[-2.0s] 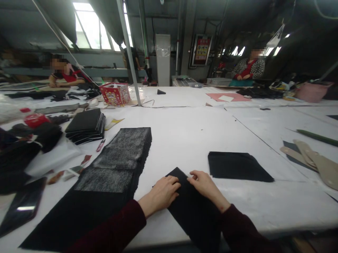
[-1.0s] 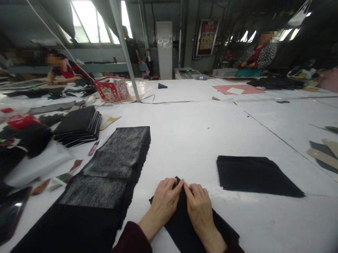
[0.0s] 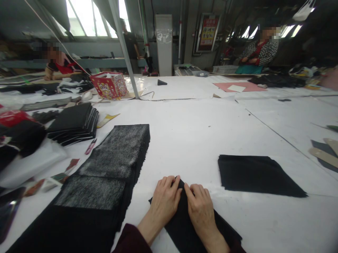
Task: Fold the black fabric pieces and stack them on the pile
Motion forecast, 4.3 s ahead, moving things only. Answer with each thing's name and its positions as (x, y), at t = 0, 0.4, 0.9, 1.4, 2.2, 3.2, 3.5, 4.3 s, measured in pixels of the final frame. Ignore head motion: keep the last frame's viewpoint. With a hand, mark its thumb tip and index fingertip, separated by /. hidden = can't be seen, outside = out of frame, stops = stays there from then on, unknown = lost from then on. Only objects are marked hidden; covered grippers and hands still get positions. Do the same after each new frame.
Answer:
black fabric piece: (184, 221) (187, 224) (190, 228) (193, 233) (193, 231) (195, 235) (195, 235) (199, 237)
left hand: (179, 189)/(181, 177) (179, 192)/(186, 184) (179, 197)/(188, 188) (181, 202)/(193, 192) (191, 210)/(204, 201) (205, 223)/(225, 218) (206, 225)/(234, 225) (200, 221)/(217, 212)
right hand: (189, 193)/(184, 185) (190, 193)/(184, 185) (196, 199)/(189, 191) (202, 207)/(194, 197) (215, 220)/(207, 211) (238, 242)/(226, 230) (246, 250)/(233, 236) (233, 245)/(222, 226)

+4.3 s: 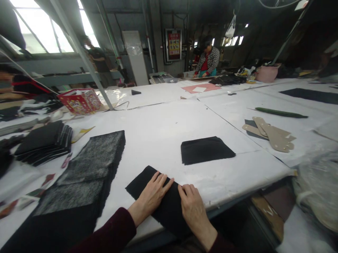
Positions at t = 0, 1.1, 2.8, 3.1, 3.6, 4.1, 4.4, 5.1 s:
black fabric piece: (166, 201) (192, 171) (206, 150) stops
black fabric piece: (53, 233) hidden (45, 246) (40, 249) (28, 252) outside (144, 200) (147, 204)
left hand: (163, 188)/(175, 178) (182, 154)/(182, 153) (75, 218)/(80, 220) (66, 221)/(74, 220) outside (56, 223)/(62, 219) (143, 201)/(148, 195) (138, 180)/(142, 180)
right hand: (184, 195)/(177, 185) (203, 168)/(196, 166) (136, 192)/(135, 187) (84, 221)/(73, 228) (87, 217)/(78, 222) (91, 198)/(89, 206) (139, 179)/(143, 183) (148, 174)/(145, 173)

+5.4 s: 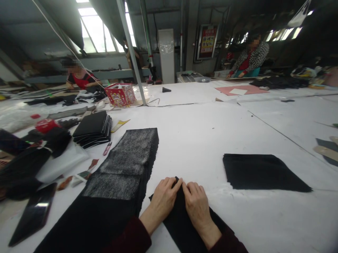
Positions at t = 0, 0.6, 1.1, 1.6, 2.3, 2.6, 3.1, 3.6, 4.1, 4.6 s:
black fabric piece: (184, 221) (180, 206) (176, 209) (182, 232) (192, 233) (198, 236) (209, 249) outside outside outside
left hand: (175, 190)/(183, 180) (174, 188)/(181, 179) (174, 186)/(179, 175) (175, 189)/(181, 178) (176, 188)/(184, 179) (179, 192)/(189, 183) (184, 198)/(197, 191) (191, 204)/(206, 199) (199, 213)/(221, 212) (196, 210)/(217, 206)
right hand: (188, 190)/(182, 182) (186, 190)/(182, 183) (186, 190)/(181, 183) (187, 189)/(181, 182) (193, 192)/(187, 188) (199, 198)/(193, 193) (211, 210)/(203, 205) (220, 220)/(212, 213) (232, 233)/(221, 222) (226, 228)/(218, 215)

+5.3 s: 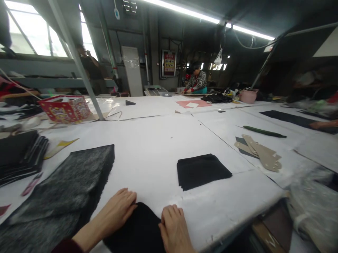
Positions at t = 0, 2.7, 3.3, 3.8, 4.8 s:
black fabric piece: (137, 232) (203, 170) stops
black fabric piece: hidden outside (136, 238) (164, 225) (154, 226)
left hand: (136, 205)/(135, 208) outside (97, 246)/(104, 234) outside/(73, 233) (143, 197)/(151, 185)
right hand: (166, 224)/(162, 223) outside (136, 225)/(137, 217) (162, 204)/(164, 202) (156, 195)/(150, 188)

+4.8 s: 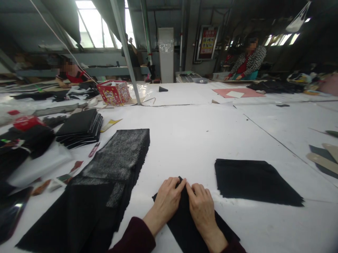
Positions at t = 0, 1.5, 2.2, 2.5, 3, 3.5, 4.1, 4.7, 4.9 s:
black fabric piece: (186, 221) (188, 225) (191, 230) (191, 228) (191, 228) (192, 229) (191, 227) stops
left hand: (179, 190)/(187, 180) (176, 191)/(187, 183) (181, 197)/(192, 188) (182, 200)/(197, 193) (190, 207)/(206, 201) (194, 208)/(215, 203) (195, 211)/(217, 208) stops
right hand: (192, 192)/(186, 183) (193, 195)/(187, 187) (203, 206)/(196, 196) (207, 210)/(200, 201) (216, 219)/(209, 212) (225, 229)/(216, 220) (231, 238)/(222, 227) (243, 251)/(232, 237) outside/(244, 248)

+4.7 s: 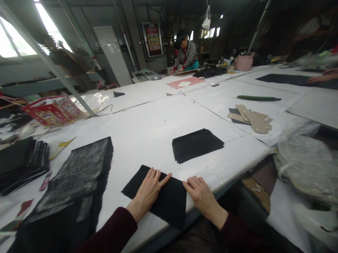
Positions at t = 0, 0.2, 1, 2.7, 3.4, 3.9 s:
black fabric piece: (160, 195) (160, 195) (161, 196) (169, 153) stops
black fabric piece: (50, 231) (50, 231) (50, 231) (33, 240) outside outside
left hand: (157, 183)/(172, 173) (157, 183)/(172, 173) (148, 182)/(156, 170) (63, 243)/(68, 213) outside (48, 249)/(53, 243)
right hand: (190, 189)/(183, 185) (196, 189)/(188, 187) (180, 185)/(172, 176) (146, 186)/(142, 184) (77, 243)/outside (80, 237)/(69, 244)

